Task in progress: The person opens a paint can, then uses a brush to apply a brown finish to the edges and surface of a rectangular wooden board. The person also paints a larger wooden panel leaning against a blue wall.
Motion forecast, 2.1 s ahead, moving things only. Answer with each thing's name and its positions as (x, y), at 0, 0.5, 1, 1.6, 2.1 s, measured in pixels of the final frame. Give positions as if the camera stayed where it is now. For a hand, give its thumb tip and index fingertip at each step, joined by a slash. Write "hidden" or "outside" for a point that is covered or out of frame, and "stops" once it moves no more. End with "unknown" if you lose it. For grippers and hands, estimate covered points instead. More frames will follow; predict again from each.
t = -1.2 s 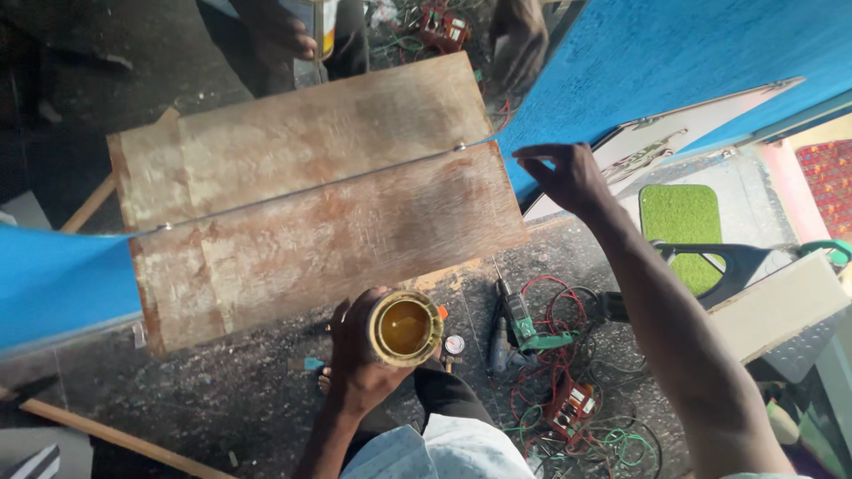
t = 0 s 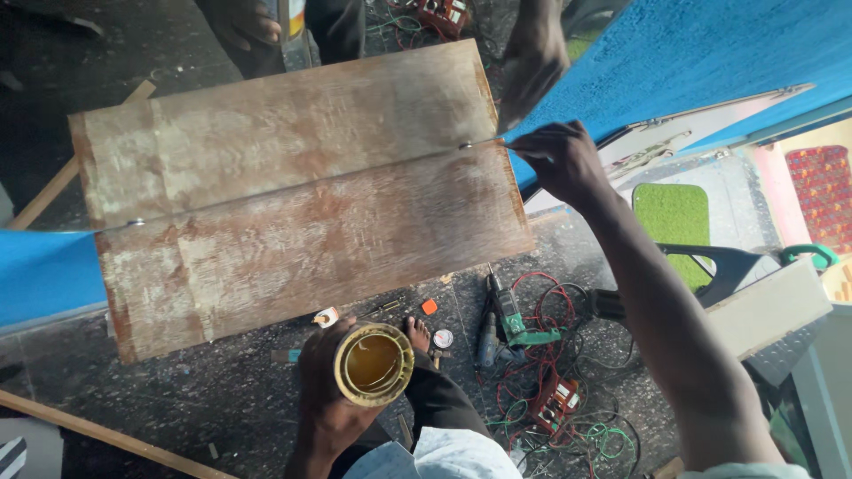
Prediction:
small flat applicator: (519, 146) (547, 219) (534, 222) (511, 151) (555, 295)
left hand: (398, 381)/(364, 335) (401, 385)/(360, 336) (398, 390)/(360, 337) (386, 386)/(355, 337) (396, 375)/(356, 318)
right hand: (526, 161)/(520, 154) (556, 227)/(540, 219) (565, 252)/(536, 228) (516, 158)/(504, 150) (572, 313)/(564, 293)

